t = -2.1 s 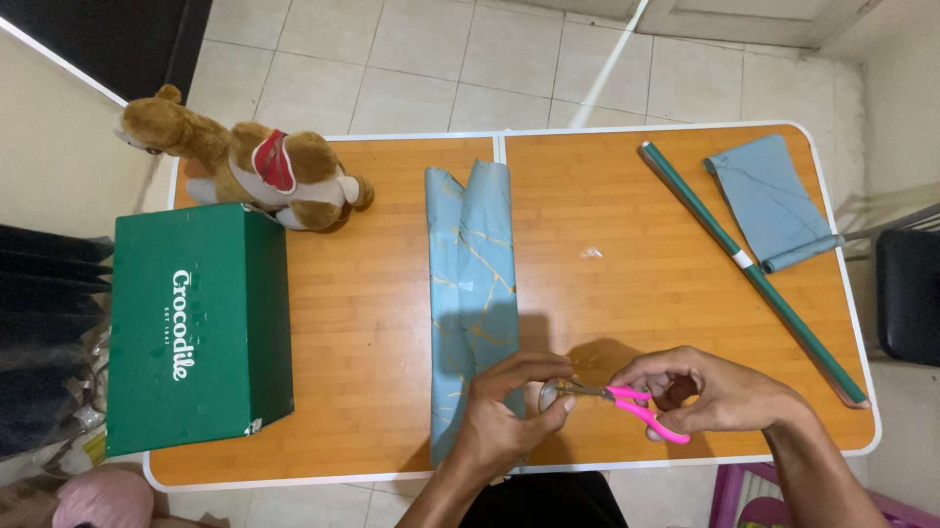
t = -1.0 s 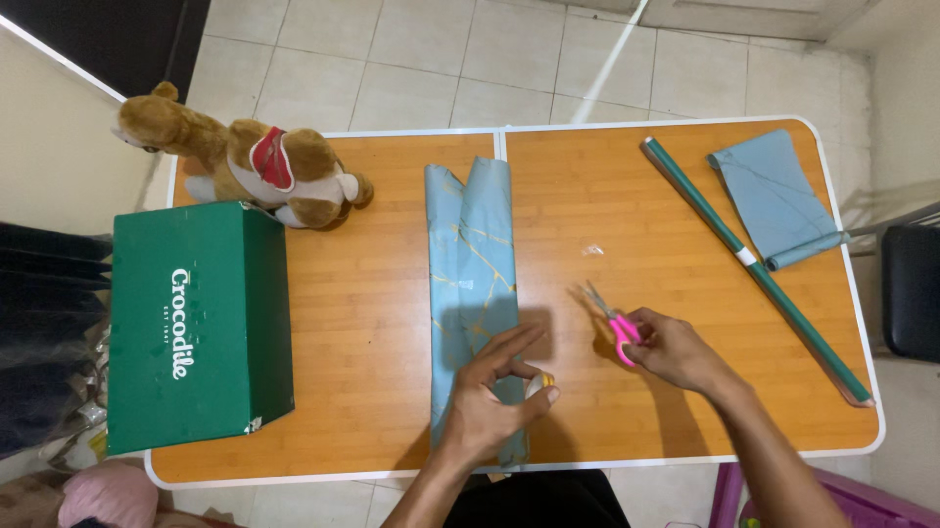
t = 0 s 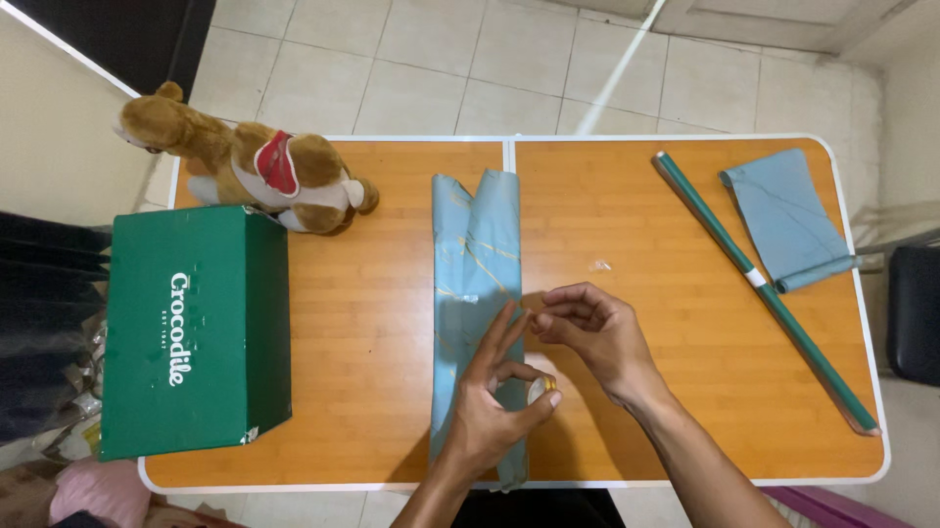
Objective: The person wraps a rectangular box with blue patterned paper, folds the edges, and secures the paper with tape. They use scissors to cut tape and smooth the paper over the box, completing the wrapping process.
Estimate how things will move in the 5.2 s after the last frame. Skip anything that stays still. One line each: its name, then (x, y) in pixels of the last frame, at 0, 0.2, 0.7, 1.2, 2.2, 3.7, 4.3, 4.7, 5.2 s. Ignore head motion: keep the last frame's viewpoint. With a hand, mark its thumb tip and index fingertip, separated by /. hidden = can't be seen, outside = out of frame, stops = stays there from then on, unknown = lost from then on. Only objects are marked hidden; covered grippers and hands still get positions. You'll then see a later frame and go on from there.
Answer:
small roll of clear tape: (542, 390) (534, 379) (452, 312) (426, 293) (421, 284) stops
box wrapped in blue patterned paper: (479, 323) (479, 323) (479, 323) (479, 323) (478, 301) (471, 288) (471, 305) (473, 317) (468, 305)
left hand: (556, 397)/(507, 303) (546, 381)/(500, 291) (462, 296)/(436, 258) (397, 259)/(397, 253) (476, 175)/(471, 155) (478, 163)/(473, 149) (456, 182)/(416, 156) (449, 222)/(409, 218) (449, 322)/(441, 315)
right hand: (544, 318)/(543, 300) (535, 304)/(535, 290) (510, 237)/(518, 224) (485, 205)/(491, 189) (469, 203)/(484, 177) (458, 201)/(491, 153) (489, 216)/(542, 196) (484, 272)/(538, 247) (484, 356)/(527, 318)

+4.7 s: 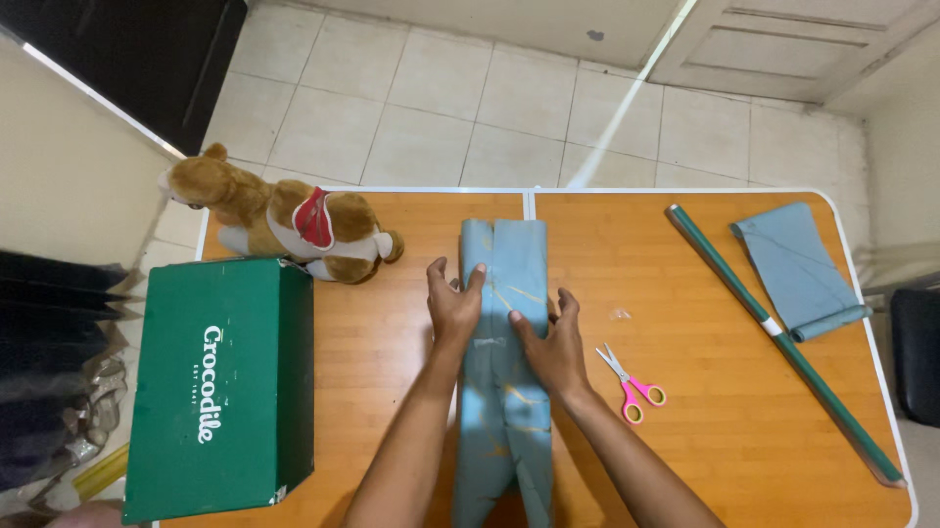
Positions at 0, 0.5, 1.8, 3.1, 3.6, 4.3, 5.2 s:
small roll of clear tape: (443, 318) (443, 318) (437, 321) (551, 396) (567, 425) (573, 429) (577, 414)
box wrapped in blue patterned paper: (504, 359) (501, 350) (524, 333) stops
left hand: (481, 267)/(441, 259) (481, 364)/(471, 355) (444, 336)/(439, 324) (568, 441)/(567, 419) (565, 433)/(569, 453) (577, 430)/(583, 410) (578, 422)/(579, 403)
right hand: (516, 317)/(565, 293) (515, 399)/(554, 361) (578, 382)/(599, 354) (576, 434)/(585, 419) (573, 474)/(587, 414) (582, 476)/(611, 416) (598, 458)/(615, 437)

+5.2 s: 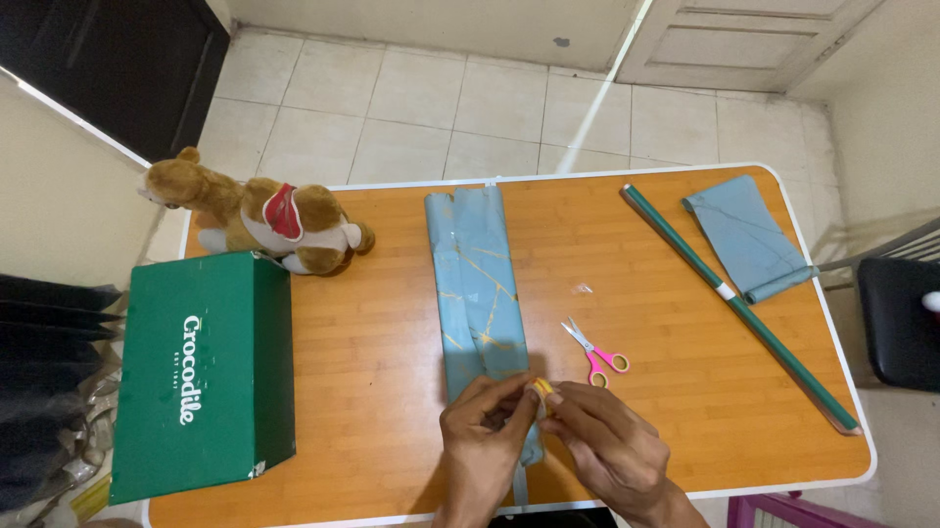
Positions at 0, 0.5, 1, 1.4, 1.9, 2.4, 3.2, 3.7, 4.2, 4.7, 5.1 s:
left hand: (531, 392)/(531, 374) (521, 387)/(519, 365) (524, 388)/(518, 358) (545, 402)/(537, 376) (543, 405)/(538, 384) (538, 409)/(538, 390) (541, 409)/(541, 390) (541, 408)/(540, 391) (541, 409)/(541, 390) (542, 415)/(547, 387) (546, 417)/(550, 386)
right hand: (545, 420)/(554, 394) (542, 414)/(549, 390) (549, 405)/(544, 380) (563, 387)/(563, 361) (553, 396)/(555, 374) (547, 410)/(548, 385) (549, 409)/(554, 376) (548, 406)/(563, 381) (548, 409)/(563, 389) (574, 395)/(573, 378) (578, 397)/(579, 382)

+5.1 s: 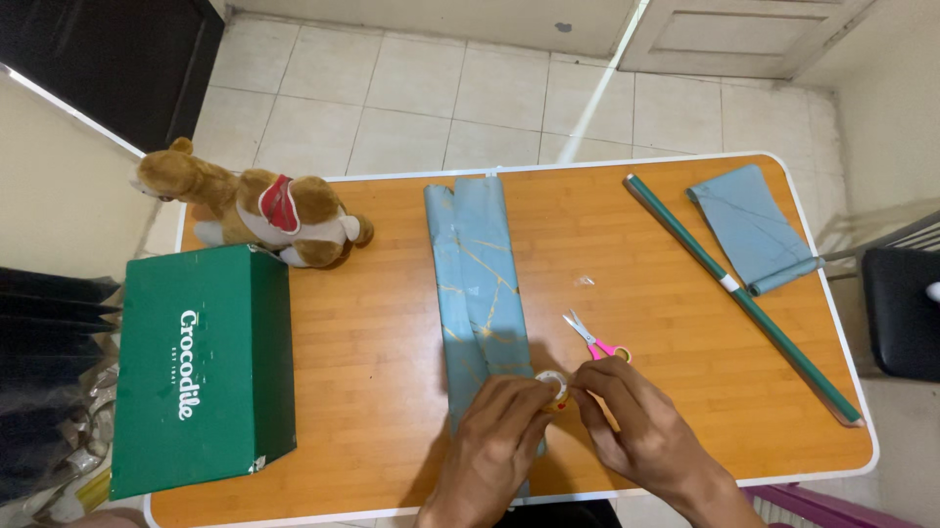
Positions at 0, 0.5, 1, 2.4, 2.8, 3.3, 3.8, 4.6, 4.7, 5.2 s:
small roll of clear tape: (552, 390) (561, 395) (554, 390) (548, 390) (551, 402) (562, 416) (577, 420) (568, 408) (570, 410) (575, 412)
left hand: (548, 413)/(552, 382) (554, 416)/(557, 387) (548, 413)/(548, 386) (558, 410)/(547, 389) (587, 426)/(549, 386) (607, 443)/(568, 388) (617, 445)/(592, 397) (608, 432)/(587, 362) (611, 433)/(591, 363) (612, 438)/(582, 352)
right hand: (580, 393)/(580, 378) (585, 396)/(589, 384) (587, 402)/(589, 355) (581, 389)/(583, 383) (585, 390)/(587, 379) (593, 382)/(597, 369) (609, 379)/(602, 370) (588, 396)/(585, 344) (584, 395)/(580, 348) (586, 387)/(594, 332)

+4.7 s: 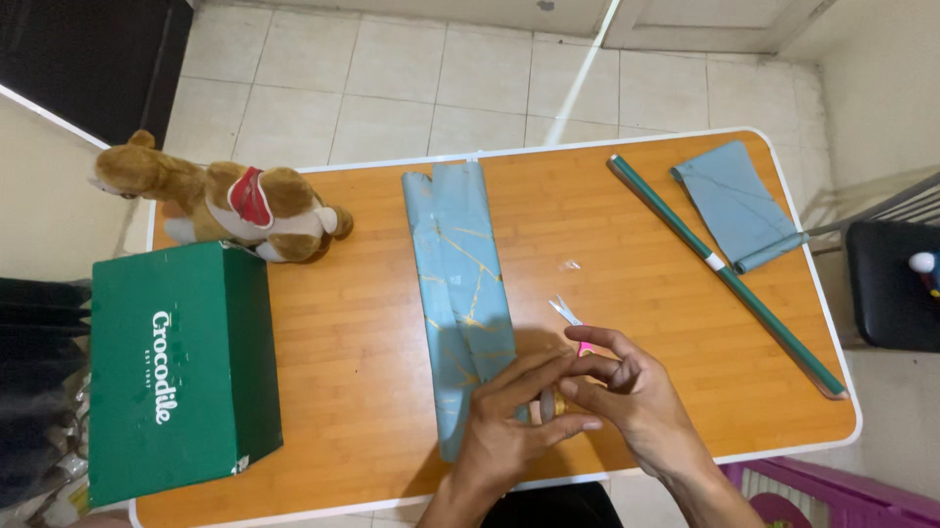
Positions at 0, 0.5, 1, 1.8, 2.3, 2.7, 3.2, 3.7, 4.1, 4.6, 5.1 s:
pink-handled scissors: (580, 330) (580, 330) (580, 330) (580, 330) (580, 330) (580, 330) (583, 331) (585, 347) (641, 382) (634, 393) (648, 385)
small roll of clear tape: (552, 402) (558, 404) (556, 405) (559, 404) (561, 408) (559, 406) (563, 410) (566, 399) (569, 395) stops
left hand: (594, 424)/(573, 354) (596, 428)/(565, 343) (592, 427)/(559, 339) (595, 424)/(565, 370) (599, 424)/(575, 380) (595, 428)/(575, 371) (602, 430)/(580, 368) (599, 424)/(573, 365) (597, 414)/(575, 357) (606, 421)/(581, 359) (610, 424)/(576, 343)
right hand: (568, 385)/(565, 337) (571, 378)/(578, 322) (567, 378)/(587, 310) (574, 367)/(571, 344) (579, 364)/(573, 358) (599, 331)/(594, 312) (591, 358)/(597, 350) (593, 368)/(591, 339) (674, 410)/(636, 384) (671, 418)/(634, 398) (675, 419)/(635, 387)

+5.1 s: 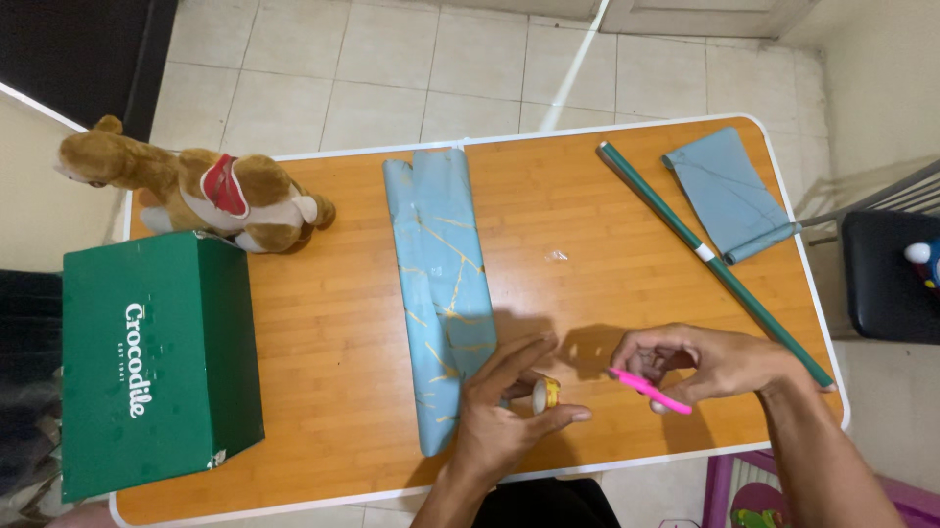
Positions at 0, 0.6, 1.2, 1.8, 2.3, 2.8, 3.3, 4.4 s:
pink-handled scissors: (624, 378) (582, 323) (541, 337) stops
small roll of clear tape: (545, 395) (540, 403) (526, 419) (357, 378) stops
left hand: (585, 418)/(553, 335) (581, 433)/(501, 309) (577, 439)/(508, 320) (380, 369)/(369, 358) (382, 369)/(367, 361) (433, 438)/(450, 438) (466, 424)/(464, 411) (451, 412)/(458, 401)
right hand: (653, 412)/(614, 379) (588, 349)/(595, 321) (535, 337)/(529, 320) (508, 362)/(504, 358) (483, 374)/(480, 372) (465, 385)/(465, 382) (461, 391)/(462, 391) (458, 399)/(459, 397)

